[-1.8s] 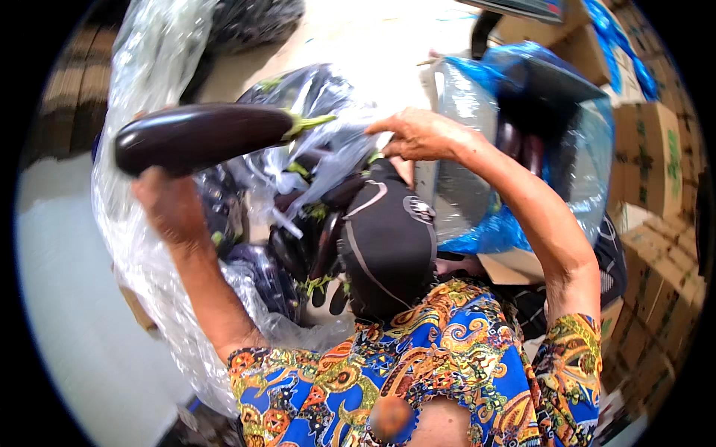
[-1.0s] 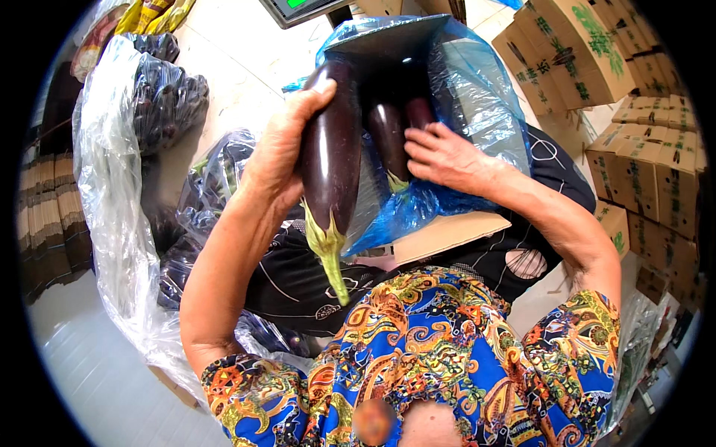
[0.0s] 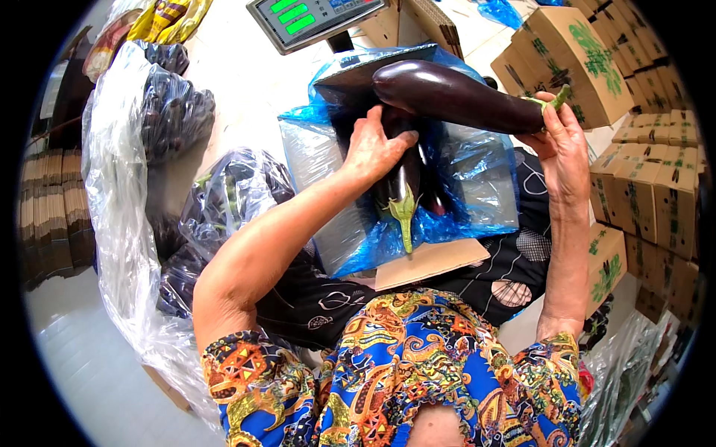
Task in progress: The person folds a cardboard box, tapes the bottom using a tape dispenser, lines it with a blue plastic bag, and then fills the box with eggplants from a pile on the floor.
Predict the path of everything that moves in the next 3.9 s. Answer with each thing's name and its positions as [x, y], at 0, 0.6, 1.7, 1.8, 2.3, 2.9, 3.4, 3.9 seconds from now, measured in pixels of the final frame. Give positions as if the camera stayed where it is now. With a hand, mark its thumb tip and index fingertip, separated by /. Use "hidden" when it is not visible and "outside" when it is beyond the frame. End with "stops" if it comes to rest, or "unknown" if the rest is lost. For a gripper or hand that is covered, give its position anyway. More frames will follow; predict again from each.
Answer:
eggplant with long green stem: [401, 173] [421, 157] [407, 146] [409, 148] [408, 155] [333, 150] [391, 207] [391, 207]
long eggplant with curved stem: [461, 98] [466, 86] [453, 97] [452, 97] [446, 103] [491, 115] [435, 96] [155, 251]
left hand: [409, 136]/[390, 113] [399, 137]/[384, 106] [406, 195]/[427, 172] [401, 199]/[424, 180] [423, 208]/[435, 203] [294, 82]/[313, 65] [446, 181]/[442, 128] [165, 254]/[152, 229]
right hand: [550, 106]/[536, 94] [558, 105]/[545, 92] [560, 112]/[548, 97] [559, 113]/[548, 98] [550, 109]/[539, 95] [614, 148]/[604, 118] [582, 131]/[561, 106] [357, 195]/[355, 189]

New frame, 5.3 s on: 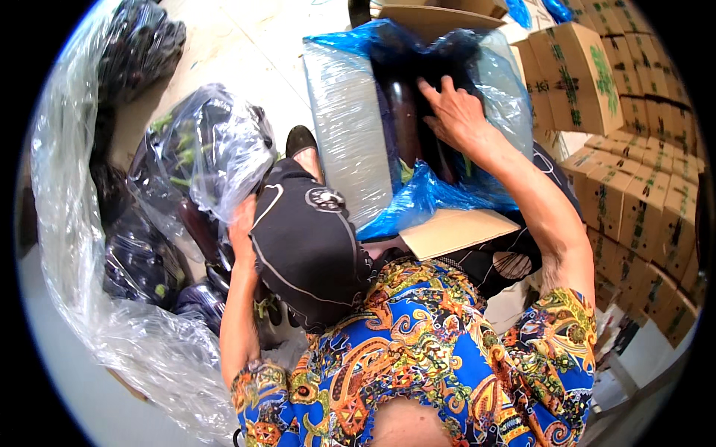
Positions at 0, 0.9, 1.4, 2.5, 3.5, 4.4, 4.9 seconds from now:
cardboard box: [423, 134] [423, 134] [423, 134] [423, 134] [423, 134] [400, 125] [409, 122]
blue plastic liner bag: [423, 132] [423, 132] [423, 132] [423, 132] [423, 132] [400, 138] [405, 145]
eggplant with long green stem: [445, 151] [422, 140] [417, 113] [434, 116] stops
dark purple eggplant: hidden [380, 147] [380, 148] [398, 150] [401, 151] stops
left hand: [263, 218]/[251, 196] [413, 91]/[381, 68] [404, 98]/[388, 79] [414, 119]/[397, 91] [408, 102]/[408, 79] [323, 53]/[307, 37] [297, 31]/[296, 21]
right hand: [432, 118]/[422, 80] [421, 118]/[415, 98] [415, 151]/[419, 143] [440, 153]/[437, 148] [486, 99]/[506, 72] [492, 121]/[504, 101] [525, 109]/[528, 111]

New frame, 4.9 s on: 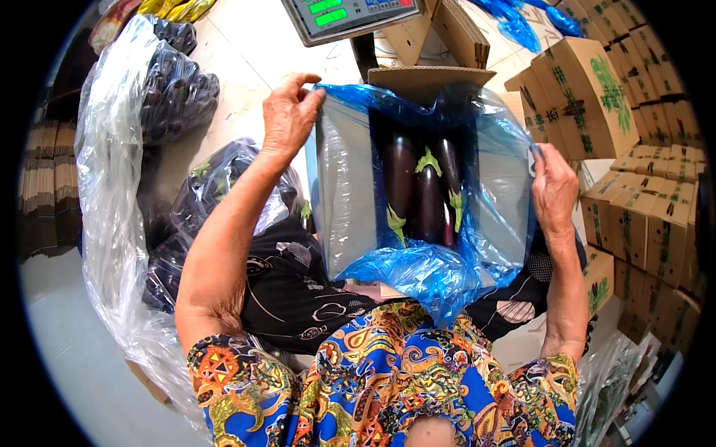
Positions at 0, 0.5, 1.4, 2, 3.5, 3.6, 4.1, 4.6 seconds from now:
cardboard box: [423, 184] [423, 184] [423, 184] [423, 184] [435, 197] [435, 194] [429, 184] [418, 177]
blue plastic liner bag: [423, 201] [421, 206] [410, 212] [427, 218] [429, 221] [430, 218] [426, 207] [420, 210]
left hand: [319, 92]/[318, 81] [345, 104]/[347, 86] [332, 141]/[314, 128] [384, 271]/[413, 201] [362, 200]/[358, 212] [362, 199]/[358, 210] [363, 179]/[358, 195] [357, 233]/[372, 165]
right hand: [536, 154]/[540, 155] [454, 135]/[476, 106] [501, 244]/[509, 224] [499, 306]/[491, 243] [516, 220]/[512, 218] [516, 219]/[512, 217] [512, 205]/[509, 205] [499, 230]/[503, 185]

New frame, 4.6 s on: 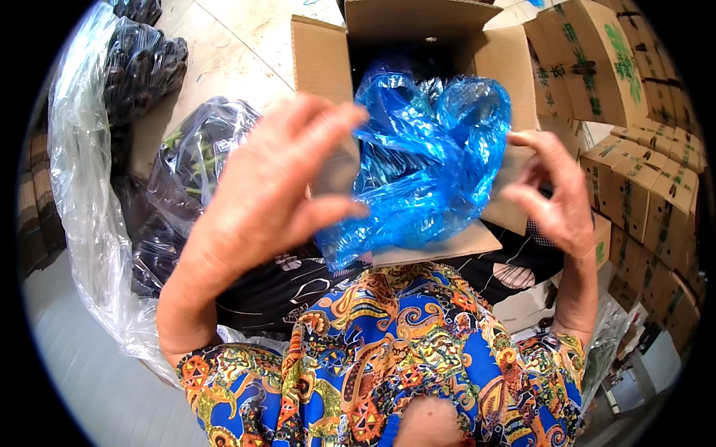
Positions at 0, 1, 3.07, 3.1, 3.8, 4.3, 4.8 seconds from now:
blue plastic liner bag: [420, 168] [417, 162] [412, 135] [412, 134] [417, 137] [409, 140] [421, 159]
left hand: [342, 198]/[357, 114] [427, 136]/[474, 104] [378, 109]/[382, 103] [376, 110]/[380, 105] [399, 97]/[402, 92] [412, 44]/[438, 22] [379, 91]/[391, 70]
right hand: [509, 192]/[515, 141] [419, 212]/[414, 204] [413, 132]/[405, 126] [414, 131]/[406, 125] [424, 97]/[424, 78] [400, 110]/[401, 105] [395, 132]/[402, 105]

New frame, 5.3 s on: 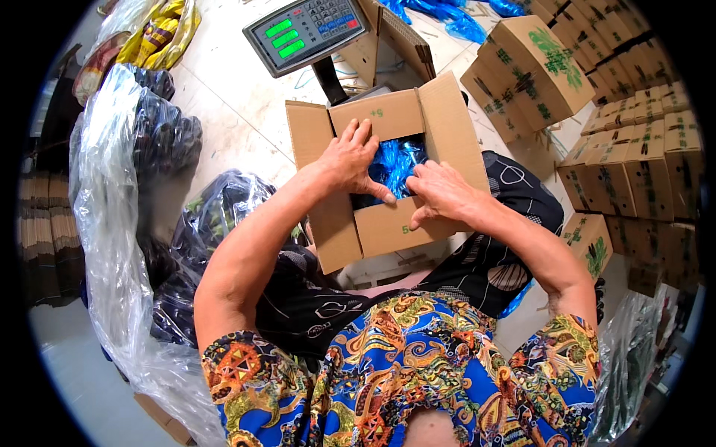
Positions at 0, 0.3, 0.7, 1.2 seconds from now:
cardboard box: [389, 177] [396, 173] [379, 178] [378, 159]
left hand: [386, 205]/[373, 136] [381, 208]/[378, 135] [379, 204]/[379, 136] [351, 99]/[323, 74]
right hand: [417, 227]/[420, 194] [441, 163]/[462, 112] [402, 251]/[396, 183] [410, 232]/[388, 181]

